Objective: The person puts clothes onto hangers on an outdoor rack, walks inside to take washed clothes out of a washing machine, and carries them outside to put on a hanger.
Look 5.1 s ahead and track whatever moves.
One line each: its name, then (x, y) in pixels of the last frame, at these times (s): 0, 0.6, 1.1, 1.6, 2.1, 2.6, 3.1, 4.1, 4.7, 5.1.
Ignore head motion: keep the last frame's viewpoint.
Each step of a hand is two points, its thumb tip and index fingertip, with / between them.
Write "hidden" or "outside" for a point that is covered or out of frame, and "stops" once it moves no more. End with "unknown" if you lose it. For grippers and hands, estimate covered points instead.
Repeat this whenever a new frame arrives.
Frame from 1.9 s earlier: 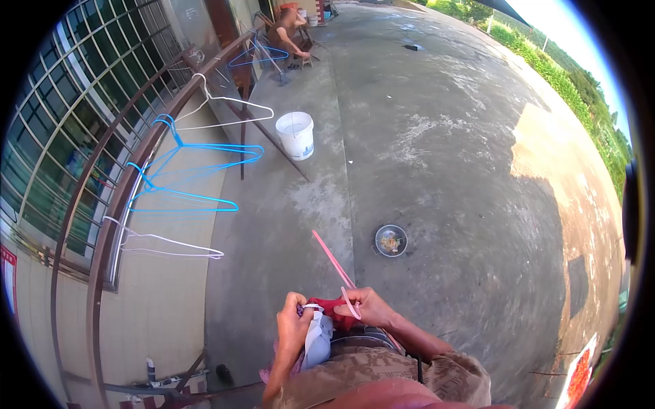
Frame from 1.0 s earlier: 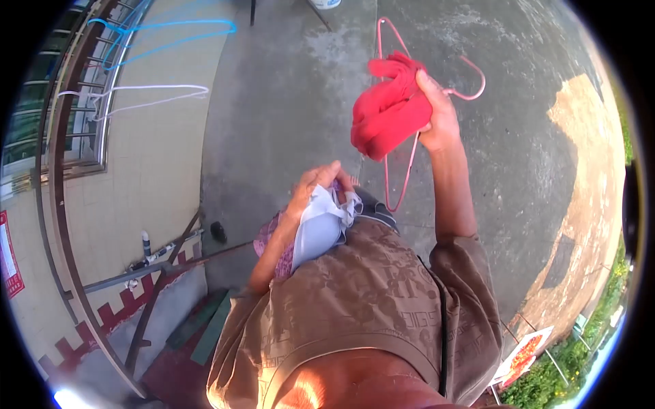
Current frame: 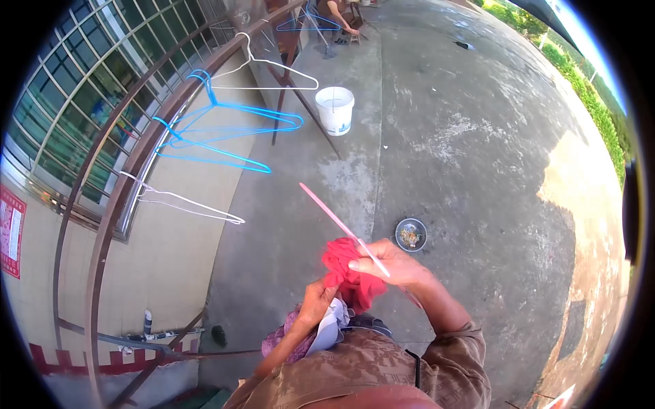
red shirt: (351, 272) (391, 241) (388, 235) (387, 221) (377, 222) (366, 256) (335, 280) (378, 253) (347, 286) (347, 267)
pink hanger: (350, 235) (470, 190) (468, 208) (463, 207) (474, 221) (474, 197) (407, 249) (391, 238) (357, 255) (389, 241)
white bra: (330, 325) (303, 324) (300, 326) (320, 329) (321, 327) (304, 335) (311, 337) (336, 338) (325, 330) (318, 327)
purple patterned garment: (287, 339) (280, 358) (274, 355) (281, 343) (280, 348) (274, 356) (282, 357) (281, 331) (283, 333) (284, 339)
left hand: (339, 283)/(339, 287) (297, 275)/(306, 285) (296, 275)/(308, 284) (342, 293)/(340, 278) (344, 286)/(331, 267) (310, 285)/(311, 292) (295, 297)/(295, 291) (341, 304)/(342, 300) (328, 289)/(326, 284) (313, 289)/(313, 286)
right hand: (350, 264)/(357, 273) (495, 156)/(484, 142) (510, 104)/(509, 110) (510, 69)/(506, 74) (520, 67)/(514, 73) (507, 88)/(501, 93) (401, 234)/(394, 234) (407, 233)/(403, 224) (357, 271)/(368, 274) (376, 242)/(389, 251)

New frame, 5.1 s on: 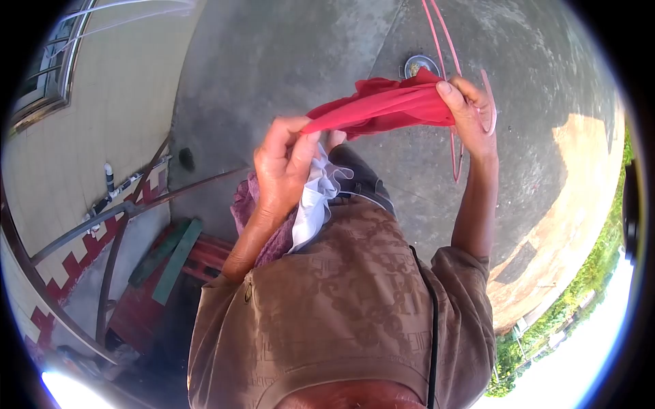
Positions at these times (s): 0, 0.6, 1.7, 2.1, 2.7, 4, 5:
red shirt: (384, 105) (426, 119) (503, 124) (530, 99) (410, 103) (306, 82) (297, 138)
pink hanger: (458, 92) (516, 107) (521, 153) (563, 236) (531, 99) (371, 2) (330, 84)
white bra: (317, 199) (329, 230) (318, 214) (318, 202) (312, 230) (262, 233) (261, 243)
purple patterned garment: (261, 220) (259, 200) (265, 207) (260, 209) (270, 249) (241, 286) hidden
left hand: (317, 130)/(316, 124) (352, 192)/(352, 180) (350, 170)/(351, 152) (359, 165)/(350, 129) (315, 158)/(327, 171) (230, 132)/(253, 169) (247, 144)/(261, 190)
right hand: (440, 84)/(451, 106) (513, 123)/(499, 128) (578, 140)/(564, 126) unknown

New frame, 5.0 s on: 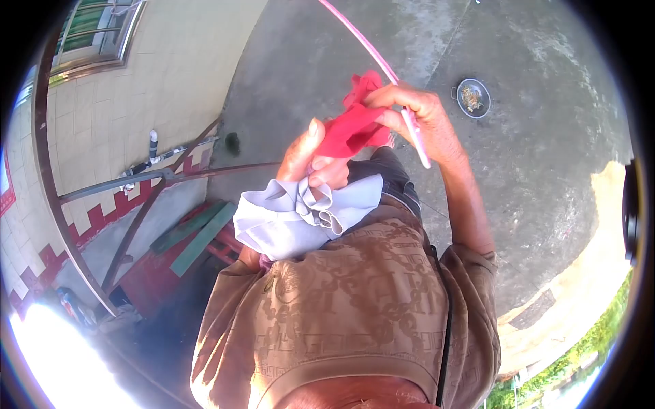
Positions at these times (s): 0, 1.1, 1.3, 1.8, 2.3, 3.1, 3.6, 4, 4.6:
red shirt: (355, 123) (427, 164) (449, 138) (441, 120) (383, 112) (376, 134) (391, 131) (423, 130) (388, 136)
pink hanger: (391, 80) (521, 149) (580, 151) (539, 120) (482, 96) (439, 70) (459, 137) (468, 145) (383, 154)
white bra: (302, 215) (362, 183) (363, 175) (364, 180) (374, 194) (375, 209) (350, 204) (350, 207) (310, 219)
purple patterned garment: hidden (305, 186) (309, 189) (317, 207) (330, 235) (334, 232) (312, 250) (312, 247) (272, 246)
left hand: (308, 118)/(313, 163) (396, 130)/(392, 126) (392, 118)/(388, 114) (388, 103)/(393, 105) (402, 97)/(414, 113) (382, 116)/(395, 131) (353, 115)/(362, 125) (351, 122)/(355, 131) (297, 152)/(299, 155)
right hand: (374, 117)/(375, 108) (532, 236)/(513, 223) (582, 200)/(565, 193) (527, 134)/(521, 137) (475, 105)/(472, 111) (489, 92)/(457, 97) (482, 140)/(483, 143) (498, 154)/(506, 157) (374, 173)/(379, 159)

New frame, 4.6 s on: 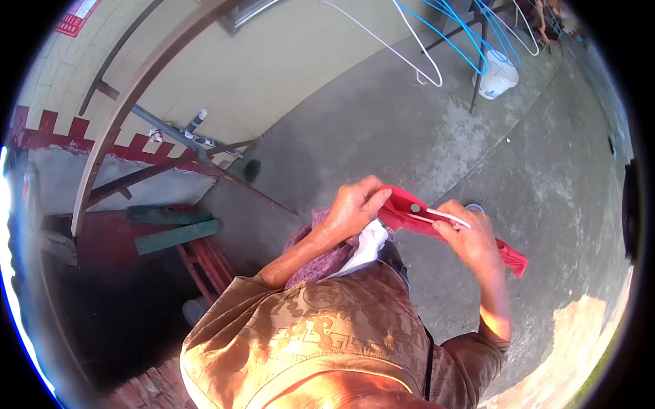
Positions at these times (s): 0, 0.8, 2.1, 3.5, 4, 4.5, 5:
red shirt: (420, 218) (219, 171) (269, 150) stops
pink hanger: (440, 217) (157, 119) (165, 132) stops
white bra: (366, 245) (299, 262) (389, 249) (412, 179) (435, 190) (445, 168) (502, 176)
purple patterned garment: (319, 256) (258, 269) (334, 260) (358, 206) (348, 226) (342, 198) (430, 186)
pale lilac wire hanger: (394, 43) (394, 43) (376, 10) (450, 170) (473, 176) (496, 175) (506, 159)
left hand: (387, 191)/(382, 195) (311, 232)/(311, 238) (399, 245)/(412, 231) (410, 156)/(417, 157) (397, 199)/(399, 205) (372, 149)/(381, 158) (461, 157)/(465, 148)
right hand: (438, 223)/(443, 215) (144, 116)/(147, 114) outside (468, 161)/(463, 166) (500, 173)/(492, 175) (528, 166)/(520, 164) (527, 154)/(512, 156)

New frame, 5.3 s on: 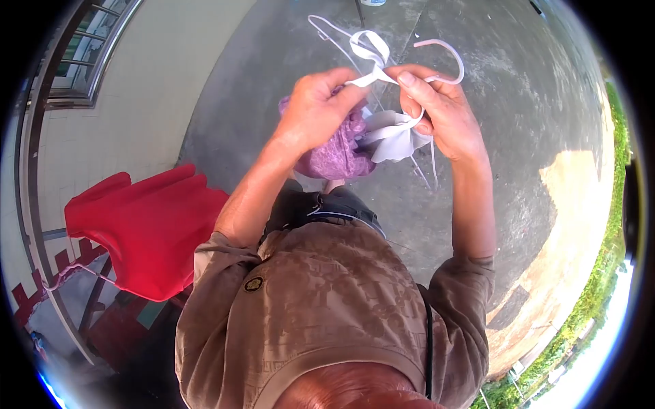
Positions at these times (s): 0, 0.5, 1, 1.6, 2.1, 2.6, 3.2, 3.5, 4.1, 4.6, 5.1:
white bra: (391, 128) (361, 96) (388, 150) (370, 120) (400, 134) (375, 118) (313, 125) (290, 93) (273, 84) (263, 151) (203, 118)
purple patterned garment: (333, 145) (286, 141) (276, 181) (346, 181) (338, 180) (302, 168) (248, 179) (251, 154) (273, 135) (429, 134) (419, 82)
pale lilac wire hanger: (384, 92) (452, 93) (441, 102) (405, 78) (397, 122) (381, 128) (394, 117) (372, 98) (320, 87) (547, 67) (586, 59)
left hand: (374, 94)/(370, 91) (260, 74)/(258, 79) (303, 152)/(294, 152) (334, 145)/(333, 140) (283, 100)/(289, 107) (219, 88)/(241, 77) (186, 72)/(214, 72) (173, 58)/(195, 61) (205, 70)/(229, 71) (157, 80)/(178, 74) (109, 72)/(122, 59)
right hand: (400, 75)/(386, 79) (438, 98)/(436, 92) (427, 85)/(424, 81) (386, 90)/(390, 80) (380, 132)/(380, 123) (398, 114)/(383, 109) (406, 102)/(393, 105) (359, 124)/(356, 120) (304, 159)/(316, 141) (532, 94)/(527, 81) (597, 96)/(596, 89)

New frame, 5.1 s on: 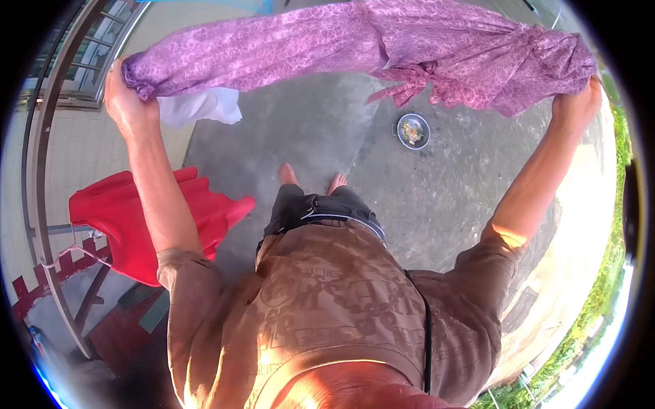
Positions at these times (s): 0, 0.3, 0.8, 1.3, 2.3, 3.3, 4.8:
white bra: (202, 107) (200, 112) (236, 106) (382, 113) (363, 70) (370, 101) (275, 105)
purple patterned garment: (389, 51) (424, 57) (475, 88) (501, 107) (394, 41) (383, 57) (351, 89)
pale lilac wire hanger: (558, 20) (532, 126) hidden hidden (445, 73) (481, 93) (392, 47)
left hand: (119, 63)/(131, 53) (132, 52)/(142, 46) (210, 81)/(204, 73) (442, 51)/outside unknown

